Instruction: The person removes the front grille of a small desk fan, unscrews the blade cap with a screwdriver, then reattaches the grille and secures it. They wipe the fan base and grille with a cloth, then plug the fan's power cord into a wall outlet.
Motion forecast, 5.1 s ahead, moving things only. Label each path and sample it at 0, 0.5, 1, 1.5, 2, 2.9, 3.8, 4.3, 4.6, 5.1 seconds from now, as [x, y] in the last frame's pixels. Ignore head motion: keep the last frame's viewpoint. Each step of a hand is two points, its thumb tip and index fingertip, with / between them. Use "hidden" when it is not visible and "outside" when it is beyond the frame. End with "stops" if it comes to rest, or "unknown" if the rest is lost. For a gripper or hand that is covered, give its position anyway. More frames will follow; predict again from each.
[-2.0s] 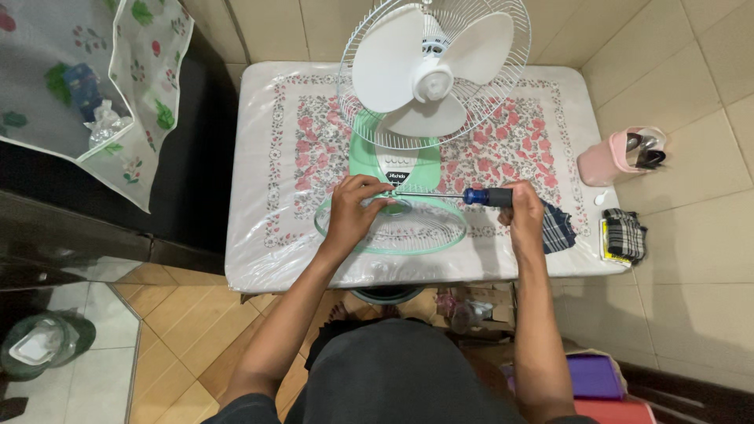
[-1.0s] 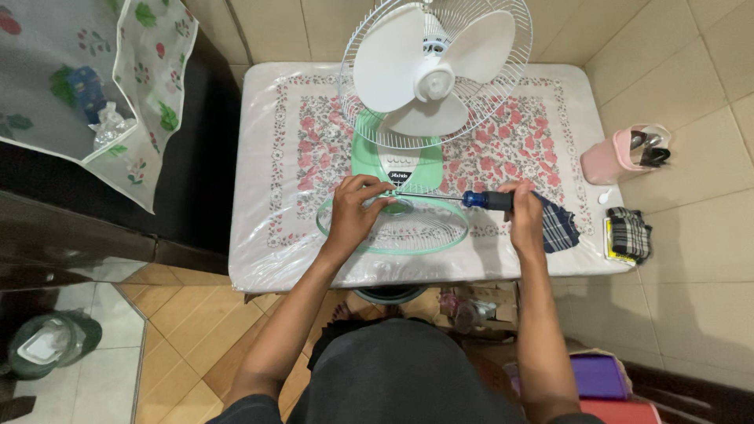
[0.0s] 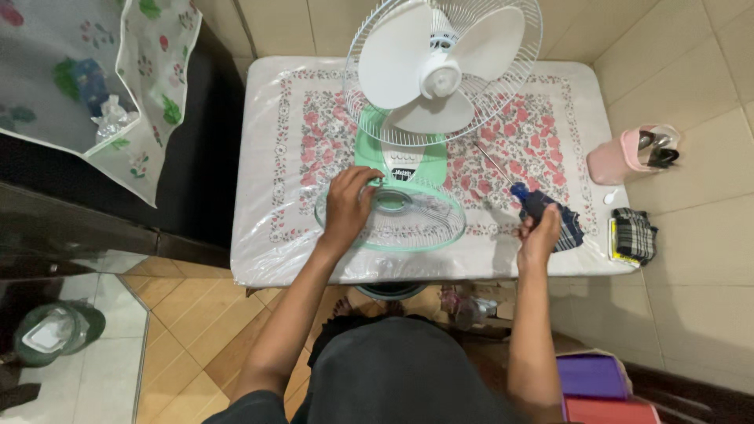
green-rimmed front fan grille: [392, 214] [384, 235] [402, 261] [369, 256] [390, 207] [392, 170] [428, 150] [452, 158] [421, 125] [428, 95]
blue and black screwdriver: [516, 188] [471, 215] stops
left hand: [373, 189]/[378, 175] [330, 150]/[335, 140] [397, 159]/[386, 150] [349, 174]/[370, 152] [276, 243]/[296, 214] [279, 191]/[300, 187] [292, 207]/[317, 203] [335, 219]/[348, 199] [308, 222]/[331, 191] [372, 216]/[368, 208]
right hand: [552, 206]/[539, 211] [492, 219]/[489, 225] [439, 175]/[428, 158] [449, 181]/[430, 173] [510, 183]/[480, 170] [496, 200]/[481, 192] [545, 201]/[545, 196] [561, 190]/[552, 171] [544, 178]/[524, 171] [526, 181]/[519, 185]

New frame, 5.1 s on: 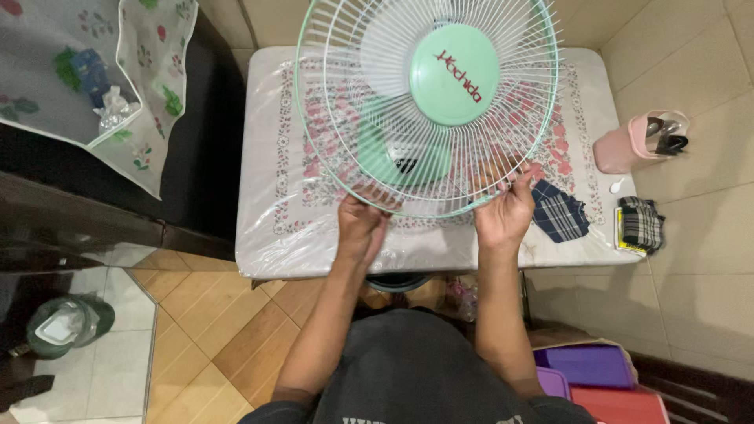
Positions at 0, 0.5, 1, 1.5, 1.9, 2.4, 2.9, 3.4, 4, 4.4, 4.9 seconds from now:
green-rimmed front fan grille: [436, 80] [476, 64] [498, 48] [492, 59] [471, 68] [447, 161] [456, 161] [444, 196] [448, 224] [459, 132] [454, 59]
left hand: [379, 204]/[374, 196] [379, 196]/[375, 185] [374, 170]/[378, 166] [367, 197]/[369, 193] [349, 207]/[356, 204] [301, 161]/[305, 146] [276, 152]/[288, 148] [307, 191]/[312, 168] [338, 211]/[338, 215] [331, 111]/[336, 122] [340, 28]/[346, 31]
right hand: [535, 169]/[528, 172] [554, 184]/[540, 185] [574, 211]/[551, 219] [570, 199]/[548, 197] [550, 225]/[527, 214] [555, 244]/[535, 234] [577, 229]/[543, 217] [651, 196]/[610, 181] [568, 163]/[544, 186] [601, 108]/[568, 104] [572, 31]/[566, 19]

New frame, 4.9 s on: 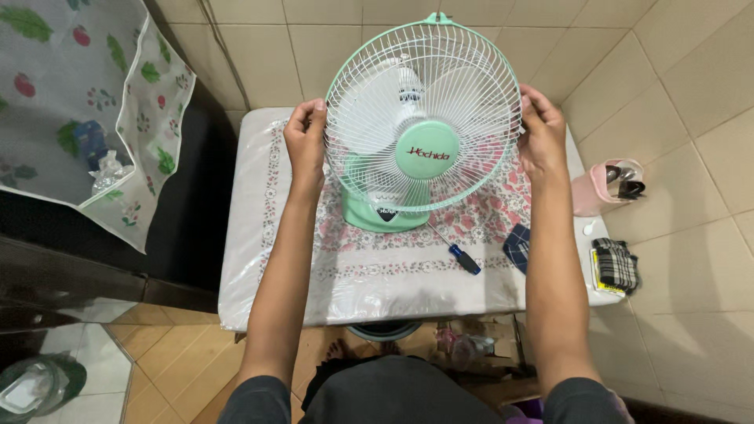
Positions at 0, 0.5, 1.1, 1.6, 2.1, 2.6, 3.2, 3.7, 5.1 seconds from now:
left hand: [321, 102]/[327, 103] [319, 108]/[320, 105] [326, 107]/[324, 110] [333, 121]/[329, 117] [320, 108]/[322, 108] [317, 106]/[319, 107] [314, 112]/[315, 118] [326, 115]/[323, 123] [352, 141]/[329, 121]
right hand: [526, 99]/[519, 89] [507, 103]/[503, 93] [514, 91]/[509, 90] [509, 85]/[504, 87] [506, 85]/[502, 83] [506, 90]/[506, 87] [506, 95]/[506, 86] [504, 112]/[507, 94] [499, 71]/[496, 67]

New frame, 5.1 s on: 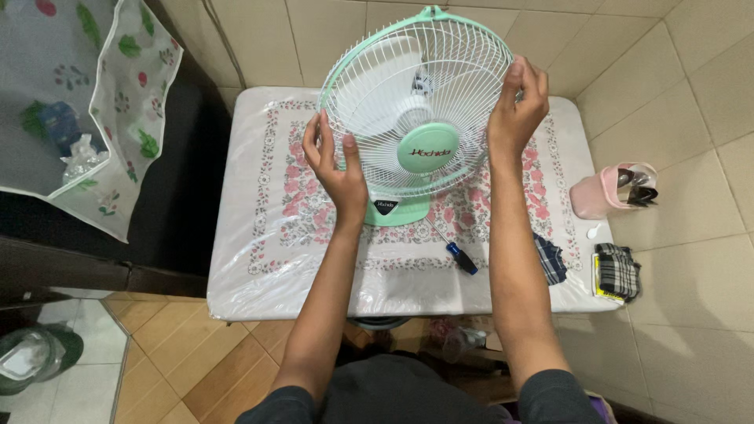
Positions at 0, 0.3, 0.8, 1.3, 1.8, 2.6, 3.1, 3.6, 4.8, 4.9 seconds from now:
green-rimmed front fan grille: [422, 115] [420, 112] [422, 117] [420, 127] [416, 132] [411, 132] [413, 126] [412, 131] [415, 113] [413, 117]
left hand: [350, 136]/[326, 113] [351, 125]/[321, 101] [358, 136]/[329, 112] [357, 158]/[319, 140] [344, 169]/[332, 152] [337, 174]/[326, 161] [334, 144]/[312, 121] [322, 140]/[308, 111] [321, 104]/[325, 87] [319, 109]/[317, 91]
right hand: [517, 66]/[513, 60] [514, 62]/[509, 61] [516, 73]/[513, 63] [512, 101]/[511, 81] [484, 157]/[487, 134] [483, 170]/[474, 153] [500, 149]/[502, 128] [513, 148]/[512, 116] [511, 112]/[494, 99] [508, 117]/[495, 102]

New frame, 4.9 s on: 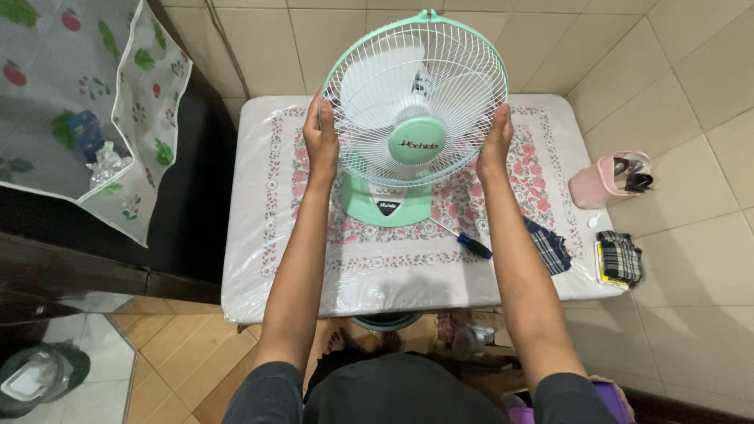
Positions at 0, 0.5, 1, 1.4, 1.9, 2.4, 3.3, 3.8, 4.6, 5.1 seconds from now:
green-rimmed front fan grille: [416, 110] [397, 96] [401, 99] [407, 104] [401, 108] [401, 109] [403, 100] [403, 100] [413, 103] [406, 121]
blue and black screwdriver: [462, 238] [462, 238] [462, 238] [462, 238] [462, 238] [462, 238] [438, 230] [470, 194] [502, 109] [485, 83]
green and white desk fan: [405, 133] [389, 124] [394, 122] [398, 124] [393, 126] [396, 129] [393, 121] [393, 121] [398, 124] [380, 137]
left hand: [325, 105]/[323, 89] [303, 96]/[304, 80] [303, 96]/[311, 80] [320, 122]/[317, 105] [312, 118]/[313, 97] [310, 122]/[316, 98] [329, 212]/[324, 197] [305, 102]/[275, 73] [316, 113]/[336, 102] [352, 170]/[336, 146]
right hand: [507, 108]/[494, 95] [487, 90]/[477, 77] [488, 98]/[488, 78] [490, 118]/[492, 97] [477, 131]/[489, 113] [481, 138]/[487, 119] [437, 252]/[444, 234] [448, 195]/[455, 194] [483, 112]/[495, 104] [466, 90]/[470, 83]

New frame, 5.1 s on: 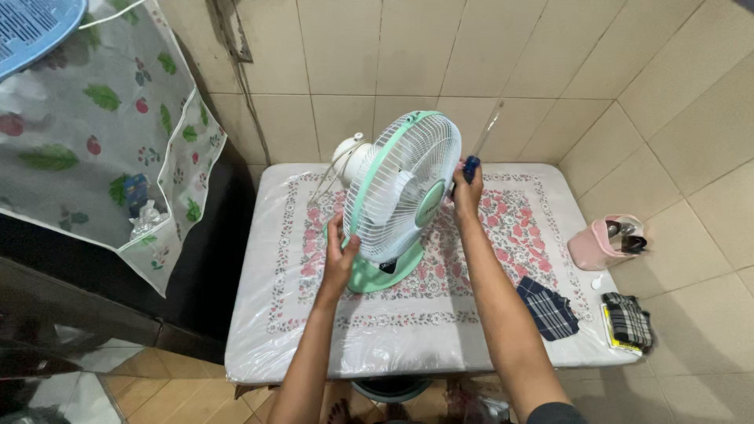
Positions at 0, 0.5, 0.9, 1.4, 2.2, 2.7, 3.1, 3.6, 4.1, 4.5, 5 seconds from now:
green-rimmed front fan grille: [406, 191] [392, 191] [391, 198] [406, 181] [409, 195] [413, 194] [418, 187] [421, 161] [416, 175] [420, 174] [426, 175]
blue and black screwdriver: [474, 161] [440, 144] [459, 191] [443, 173] [475, 225] [416, 269] [444, 241] [470, 183] [456, 192] [439, 192] [436, 181]
green and white desk fan: [383, 205] [362, 207] [370, 213] [363, 207] [371, 219] [375, 216] [377, 210] [383, 196] [376, 198] stops
left hand: [358, 234]/[344, 212] [349, 243]/[340, 226] [326, 212]/[333, 181] [398, 228]/[364, 192] [372, 193]/[358, 158] [393, 116]/[410, 112] [384, 118]/[401, 108] [385, 121]/[374, 95] [403, 123]/[412, 105] stops
right hand: [459, 165]/[462, 159] [429, 150]/[428, 146] [442, 200]/[446, 192] [430, 177]/[431, 168] [471, 241]/[477, 219] [408, 287]/[419, 264] [434, 256]/[444, 240] [462, 194]/[470, 185] [458, 218]/[472, 198] [445, 219]/[463, 200] [442, 202]/[458, 183]

